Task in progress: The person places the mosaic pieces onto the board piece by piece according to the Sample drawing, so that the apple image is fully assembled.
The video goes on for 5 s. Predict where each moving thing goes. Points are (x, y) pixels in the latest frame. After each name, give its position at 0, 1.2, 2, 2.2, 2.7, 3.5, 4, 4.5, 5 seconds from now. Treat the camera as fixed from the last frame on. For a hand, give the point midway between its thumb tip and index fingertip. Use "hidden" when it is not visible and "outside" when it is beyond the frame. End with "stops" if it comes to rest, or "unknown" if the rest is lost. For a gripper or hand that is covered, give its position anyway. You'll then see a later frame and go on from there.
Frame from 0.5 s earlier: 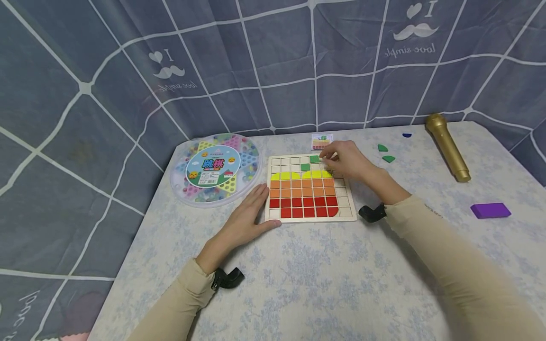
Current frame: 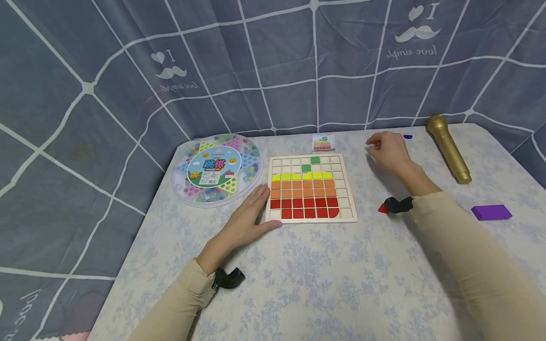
green quarter-circle mosaic piece: hidden (331, 153) (305, 163) stops
green quarter-circle mosaic piece: (389, 160) (389, 160) (389, 160) (389, 160) (389, 160) (388, 160) (386, 164) (374, 165) (335, 165)
right hand: (365, 146) (328, 153) (301, 161) (303, 159) (327, 156) (383, 158) (383, 165) (372, 167) (333, 162)

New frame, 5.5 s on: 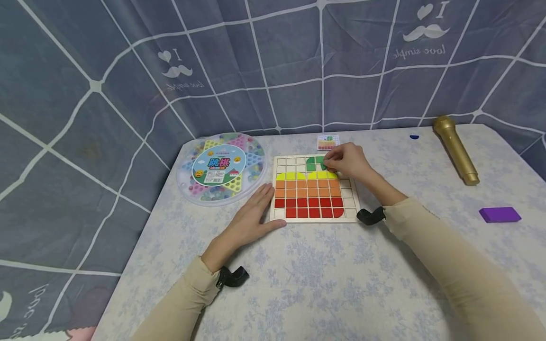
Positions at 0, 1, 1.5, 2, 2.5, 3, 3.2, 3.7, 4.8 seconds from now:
dark blue semicircle mosaic piece: (415, 136) (415, 136) (411, 140) (408, 143) (400, 147) (351, 146) (332, 152) (303, 167) (300, 169)
right hand: (322, 162) (338, 153) (394, 134) (405, 140) (397, 145) (351, 145) (330, 149) (300, 163) (313, 166)

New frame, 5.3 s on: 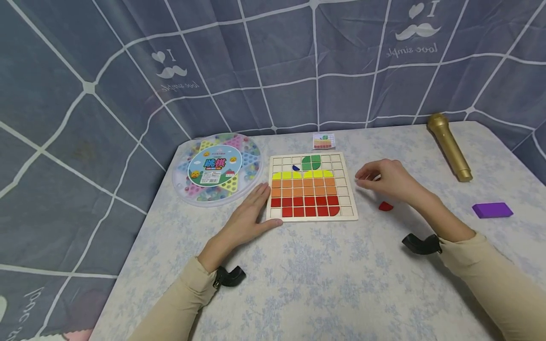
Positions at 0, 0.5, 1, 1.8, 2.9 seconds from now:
red quarter-circle mosaic piece: (386, 207) (385, 206) (383, 205) (308, 199) (277, 211)
right hand: (354, 182) (379, 205) (378, 209) (306, 201) (274, 209)

